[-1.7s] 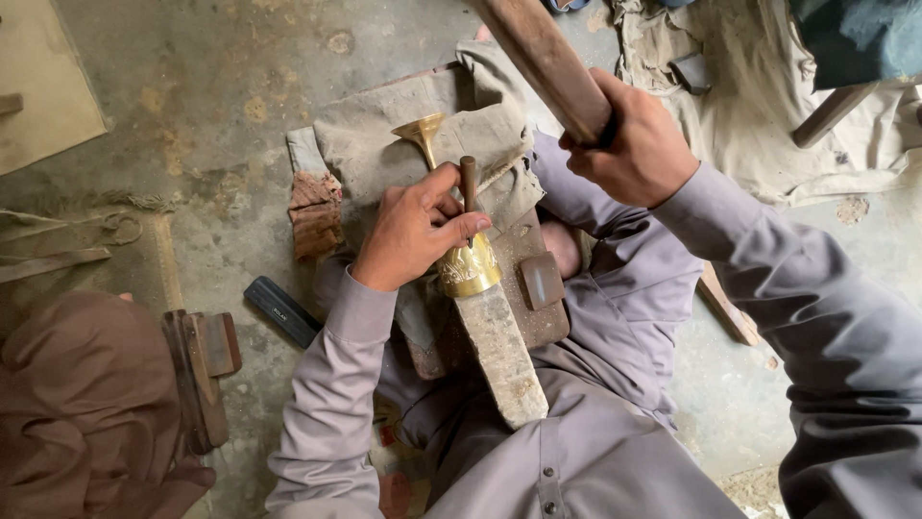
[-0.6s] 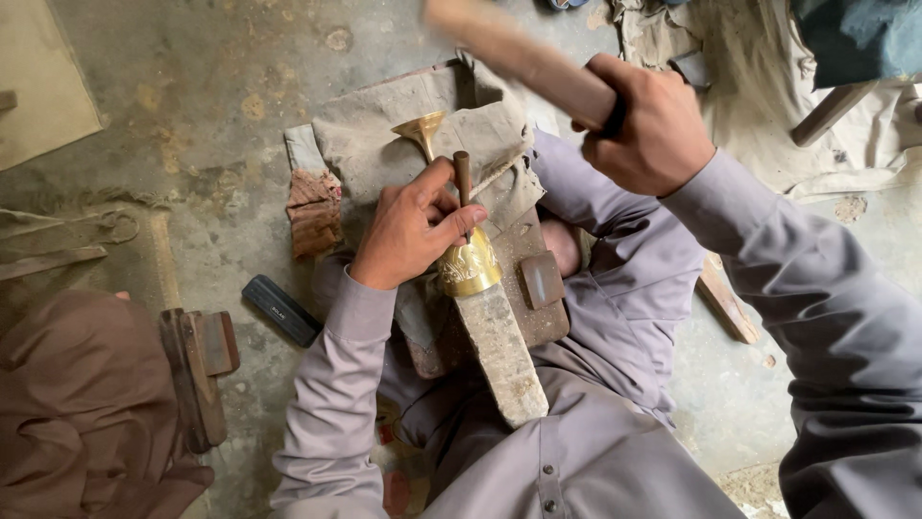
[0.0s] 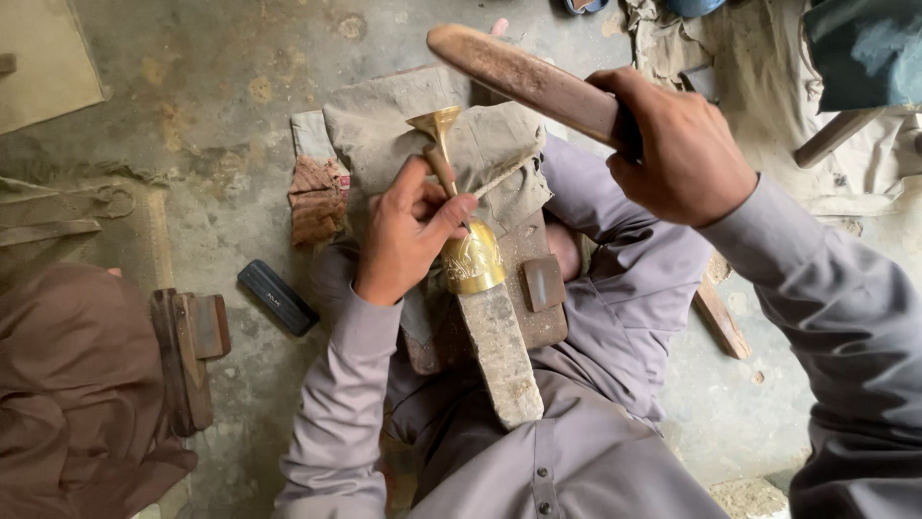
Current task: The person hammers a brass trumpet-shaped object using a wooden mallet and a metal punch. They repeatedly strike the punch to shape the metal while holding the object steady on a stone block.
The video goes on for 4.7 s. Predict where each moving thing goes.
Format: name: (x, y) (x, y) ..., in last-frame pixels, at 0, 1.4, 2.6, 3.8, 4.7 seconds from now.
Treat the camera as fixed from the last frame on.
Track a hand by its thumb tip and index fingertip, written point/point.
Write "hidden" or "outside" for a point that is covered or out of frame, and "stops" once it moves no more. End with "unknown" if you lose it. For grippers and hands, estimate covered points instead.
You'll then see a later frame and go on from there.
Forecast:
long wooden mallet stick: (583, 110) (630, 106) (623, 75) (609, 95) (595, 74)
small metal punch: (448, 185) (455, 199) (454, 200) stops
left hand: (474, 196)/(455, 183) (476, 211)/(448, 202) (477, 212)/(448, 207) (483, 223)/(452, 213) (480, 219)/(447, 217)
right hand: (620, 149)/(595, 82) (619, 101)/(568, 77) (612, 94)/(581, 57) (621, 108)/(587, 74) (625, 94)/(592, 43)

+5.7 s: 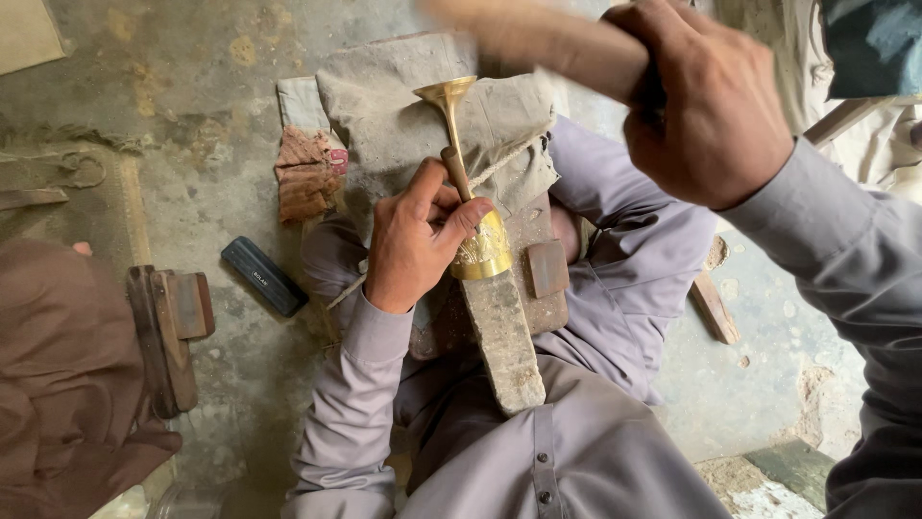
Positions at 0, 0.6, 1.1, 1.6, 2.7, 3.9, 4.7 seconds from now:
long wooden mallet stick: (627, 65) (648, 82) (611, 78) (651, 93) (645, 86) (713, 132) (638, 224)
small metal punch: (460, 183) (464, 190) (460, 185) (464, 192) (462, 193) (395, 214) (352, 322)
left hand: (487, 199)/(452, 195) (490, 208)/(458, 198) (488, 205)/(456, 194) (489, 211)/(461, 193) (488, 214)/(458, 197) (424, 219)/(405, 207) (371, 319)/(354, 310)
right hand: (647, 86)/(617, 43) (641, 76)/(617, 61) (639, 84)/(617, 53) (634, 76)/(613, 64) (640, 81)/(616, 64) (739, 147)/(729, 100) (615, 234)/(642, 214)

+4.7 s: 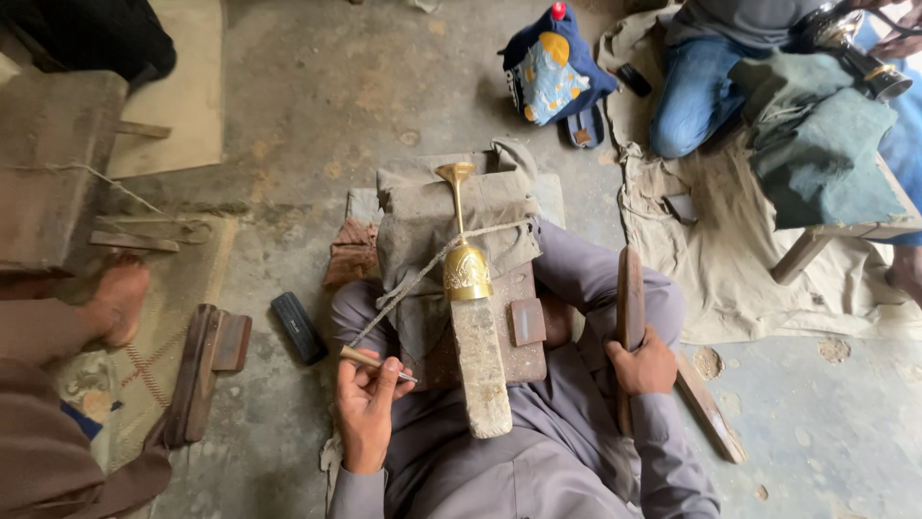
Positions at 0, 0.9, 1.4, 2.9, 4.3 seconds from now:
long wooden mallet stick: (630, 334) (640, 354) (620, 351) (516, 142) (520, 151)
small metal punch: (376, 363) (377, 364) (392, 258) (440, 231) (441, 230)
left hand: (391, 361)/(379, 356) (382, 357)/(366, 345) (404, 255)/(384, 241) (457, 227)/(438, 219) (458, 231)/(442, 237)
right hand: (609, 340)/(634, 327) (615, 355)/(632, 355) (597, 361)/(616, 346) (532, 151)/(506, 129) (548, 162)/(522, 130)

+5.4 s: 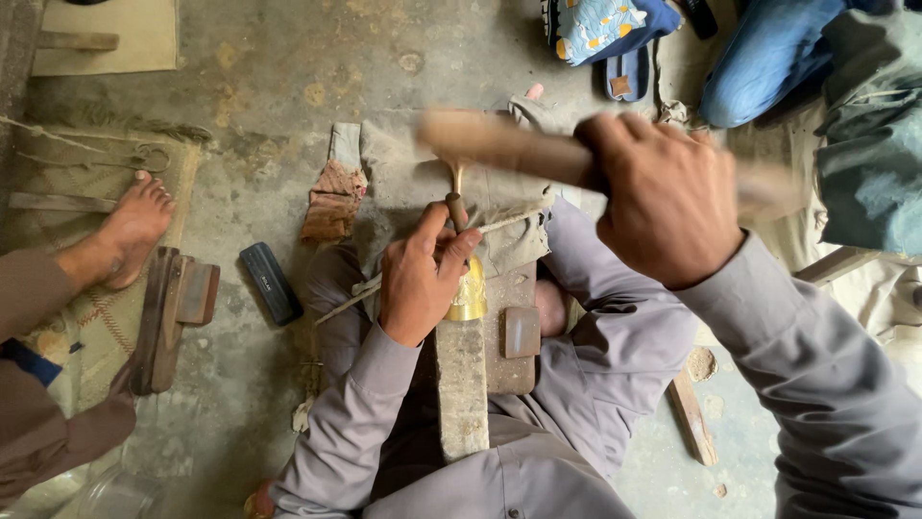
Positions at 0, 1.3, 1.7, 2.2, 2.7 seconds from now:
long wooden mallet stick: (605, 163) (610, 173) (624, 176) (630, 195) (643, 218)
small metal punch: (461, 225) (475, 229) (478, 232) (480, 234) (485, 239)
left hand: (480, 231)/(456, 226) (491, 238)/(469, 230) (495, 245)/(477, 222) (496, 246)/(477, 226) (500, 252)/(477, 231)
right hand: (616, 171)/(599, 146) (637, 194)/(624, 173) (644, 196)/(623, 157) (634, 208)/(625, 182) (643, 222)/(630, 175)

